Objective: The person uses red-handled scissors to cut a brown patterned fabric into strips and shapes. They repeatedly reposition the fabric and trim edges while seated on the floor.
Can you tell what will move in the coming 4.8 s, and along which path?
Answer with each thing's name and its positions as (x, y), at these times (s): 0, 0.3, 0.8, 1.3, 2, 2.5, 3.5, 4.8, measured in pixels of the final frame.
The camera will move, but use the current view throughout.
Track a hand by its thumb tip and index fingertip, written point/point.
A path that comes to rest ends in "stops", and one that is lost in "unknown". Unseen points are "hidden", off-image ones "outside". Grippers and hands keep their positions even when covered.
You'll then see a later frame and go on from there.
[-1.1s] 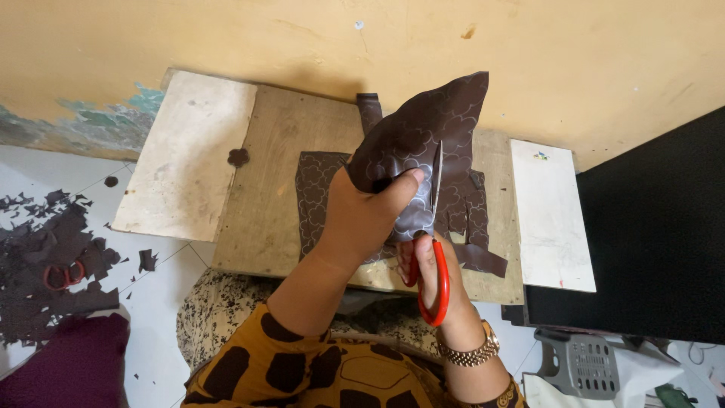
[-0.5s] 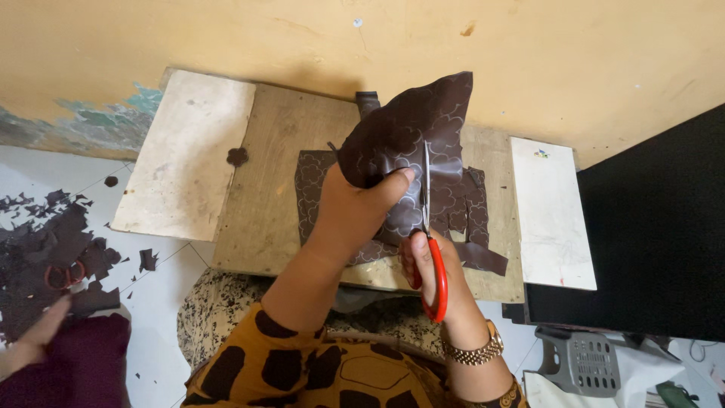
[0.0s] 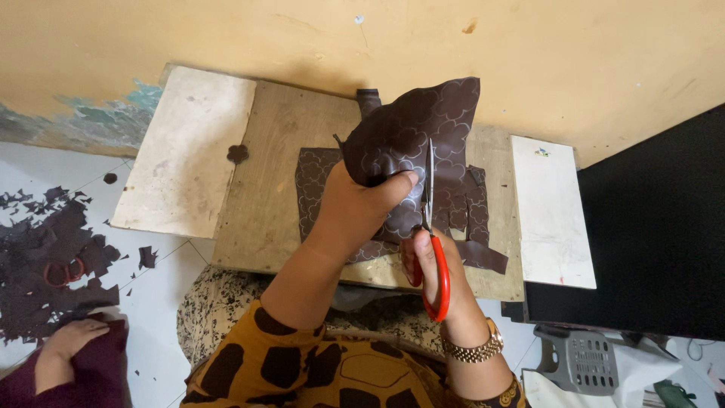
brown flower-patterned fabric sheet: (412, 152) (410, 153) (392, 148) (409, 163) (401, 158) (401, 164) (412, 172) (407, 167)
left hand: (411, 178)/(408, 162) (411, 176)/(406, 152) (386, 162)/(387, 145) (406, 181)/(403, 152) (400, 169)/(397, 146) (401, 168)/(399, 147) (412, 180)/(406, 153) (407, 172)/(399, 147)
right hand: (426, 233)/(412, 260) (422, 232)/(413, 260) (415, 240)/(411, 264) (425, 241)/(403, 267) (415, 236)/(411, 264) (400, 246)/(402, 261) (408, 245)/(401, 261) (414, 235)/(406, 257)

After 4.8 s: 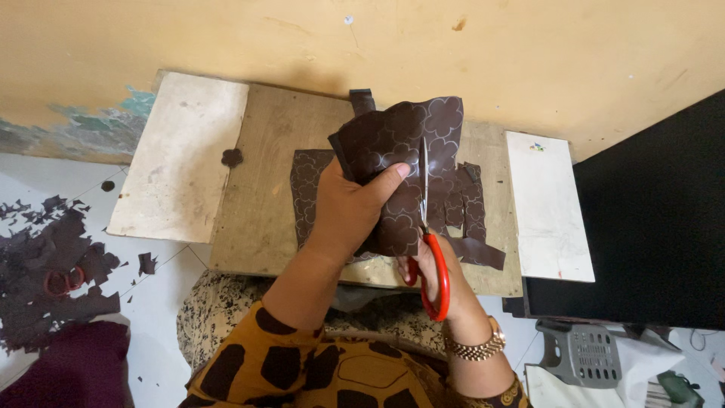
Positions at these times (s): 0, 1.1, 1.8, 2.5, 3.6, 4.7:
brown flower-patterned fabric sheet: (401, 165) (408, 173) (408, 174) (407, 175) (396, 184) (397, 192)
left hand: (401, 171)/(392, 146) (411, 178)/(408, 159) (410, 178)/(410, 159) (412, 176)/(409, 158) (382, 164)/(386, 144) (405, 172)/(393, 161)
right hand: (411, 233)/(403, 256) (412, 236)/(407, 220) (420, 236)/(400, 245) (424, 228)/(404, 248) (425, 228)/(415, 251) (417, 236)/(399, 257)

